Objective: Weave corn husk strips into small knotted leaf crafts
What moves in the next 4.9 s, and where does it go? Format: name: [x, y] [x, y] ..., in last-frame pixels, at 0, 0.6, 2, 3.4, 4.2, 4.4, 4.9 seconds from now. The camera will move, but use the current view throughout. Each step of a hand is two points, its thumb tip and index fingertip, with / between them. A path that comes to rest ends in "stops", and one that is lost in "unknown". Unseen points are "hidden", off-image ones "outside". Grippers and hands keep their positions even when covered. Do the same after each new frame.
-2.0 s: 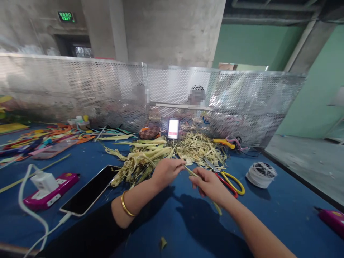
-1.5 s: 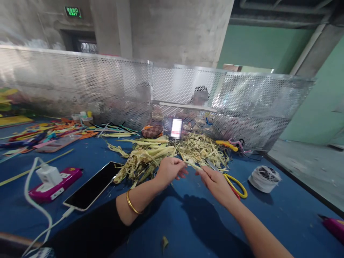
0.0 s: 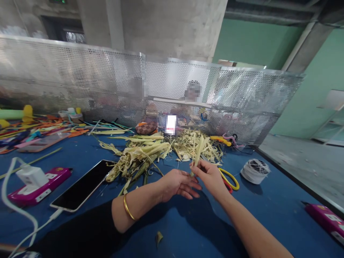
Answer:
pale green corn husk strips: [193, 171] [190, 169] [190, 175] [183, 166] [183, 169] [181, 169] [189, 177]
left hand: [197, 182]/[198, 184] [193, 169]/[195, 178] [197, 169]/[197, 181] [187, 160]/[188, 165] [185, 160]/[188, 163] [186, 160]/[188, 165] [200, 177]/[197, 185]
right hand: [191, 167]/[195, 171] [197, 162]/[199, 168] [194, 164]/[199, 170] [196, 164]/[197, 168] [192, 167]/[195, 175] [191, 167]/[200, 186] [196, 169]/[193, 175]

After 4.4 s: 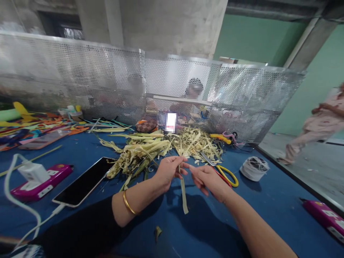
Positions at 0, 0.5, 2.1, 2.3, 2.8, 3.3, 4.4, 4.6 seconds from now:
pale green corn husk strips: [181, 166] [188, 174] [176, 162] [175, 162] [187, 169] [189, 171] stops
left hand: [185, 157]/[187, 162] [199, 173]/[197, 181] [180, 156]/[183, 155] [181, 155]/[183, 157] [192, 163]/[193, 169] [192, 164]/[194, 168] [195, 170]/[193, 176] [196, 171]/[191, 174]
right hand: [190, 164]/[199, 183] [195, 166]/[193, 172] [186, 172]/[184, 176] [184, 176]/[180, 170] [195, 162]/[198, 171] [191, 165]/[197, 172] [193, 165]/[195, 172] [193, 164]/[199, 172]

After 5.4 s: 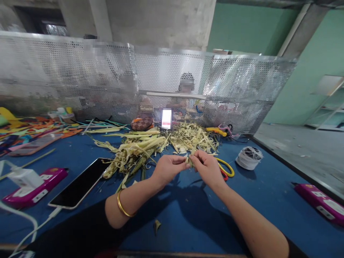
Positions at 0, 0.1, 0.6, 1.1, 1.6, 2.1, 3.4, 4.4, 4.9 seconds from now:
pale green corn husk strips: [188, 160] [188, 159] [184, 155] [182, 156] [182, 155] [184, 156] [187, 165] [183, 160] [184, 159]
left hand: [192, 165]/[193, 162] [192, 165]/[192, 162] [188, 159]/[189, 159] [185, 155]/[183, 156] [186, 158]/[185, 158] [187, 160]/[187, 161] [190, 167]/[191, 171] [186, 157]/[183, 159] [187, 159]/[184, 165]
right hand: [191, 156]/[195, 165] [191, 156]/[195, 165] [188, 157]/[191, 163] [188, 162]/[188, 160] [199, 152]/[193, 153] [192, 158]/[196, 167] [189, 162]/[189, 162] [191, 162]/[183, 163] [198, 152]/[196, 159]

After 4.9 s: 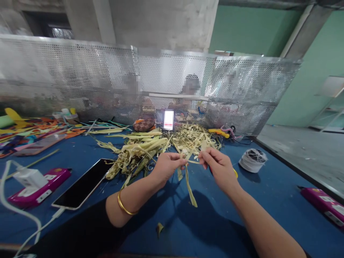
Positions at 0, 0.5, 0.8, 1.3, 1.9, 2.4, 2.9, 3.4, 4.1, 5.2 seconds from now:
pale green corn husk strips: [187, 161] [185, 159] [186, 158] [188, 163] [194, 175] [201, 184] [200, 185] [186, 163] [186, 162] [183, 157]
left hand: [189, 160]/[186, 167] [188, 161]/[187, 167] [188, 161]/[187, 167] [190, 167]/[191, 171] [193, 178]/[191, 186] [199, 191]/[203, 196] [206, 189]/[203, 196] [191, 163]/[189, 168] [191, 164]/[191, 164] [189, 161]/[187, 160]
right hand: [201, 154]/[199, 161] [197, 166]/[202, 174] [198, 167]/[201, 174] [194, 164]/[197, 172] [190, 163]/[192, 170] [205, 150]/[207, 155] [202, 150]/[203, 154] [196, 163]/[194, 169] [194, 164]/[185, 165] [183, 173]/[177, 168]

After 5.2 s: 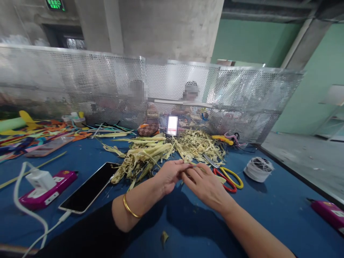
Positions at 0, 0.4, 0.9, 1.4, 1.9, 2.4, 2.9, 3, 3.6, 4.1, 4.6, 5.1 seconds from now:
pale green corn husk strips: [189, 163] [189, 167] [186, 168] [190, 166] [191, 167] [199, 183] [199, 184] [198, 179] [192, 174] [193, 173] [186, 165] [186, 166]
left hand: [194, 167]/[193, 167] [196, 169]/[194, 169] [195, 165]/[193, 168] [195, 165]/[190, 165] [195, 165]/[193, 165] [207, 180]/[206, 189] [209, 184]/[204, 191] [204, 175]/[202, 184] [198, 173]/[193, 178] [196, 172]/[194, 178] [189, 162]/[192, 162] [189, 163]/[189, 161]
right hand: [188, 180]/[182, 175] [190, 181]/[186, 182] [188, 189]/[183, 192] [195, 172]/[198, 181] [200, 178]/[204, 187] [197, 170]/[195, 173] [197, 164]/[200, 172] [199, 163]/[200, 174] [200, 169]/[197, 175] [201, 168]/[197, 171] [196, 171]/[196, 176] [190, 178]/[195, 186]

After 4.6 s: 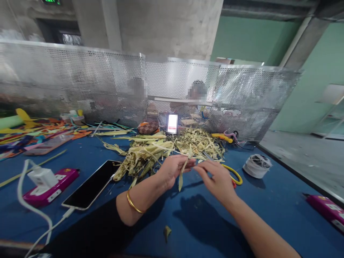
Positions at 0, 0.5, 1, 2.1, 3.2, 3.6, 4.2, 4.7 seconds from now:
pale green corn husk strips: [187, 162] [187, 162] [185, 161] [189, 166] [195, 175] [198, 175] [192, 165] [190, 169]
left hand: [190, 159]/[193, 159] [190, 160]/[190, 158] [187, 159]/[186, 156] [192, 161]/[193, 164] [201, 175]/[199, 181] [204, 171]/[201, 183] [197, 161]/[197, 172] [194, 169]/[194, 174]
right hand: [197, 167]/[197, 172] [191, 174]/[196, 181] [189, 180]/[193, 187] [191, 172]/[194, 183] [205, 157]/[206, 164] [197, 162]/[197, 169] [198, 164]/[196, 168] [203, 163]/[204, 166]

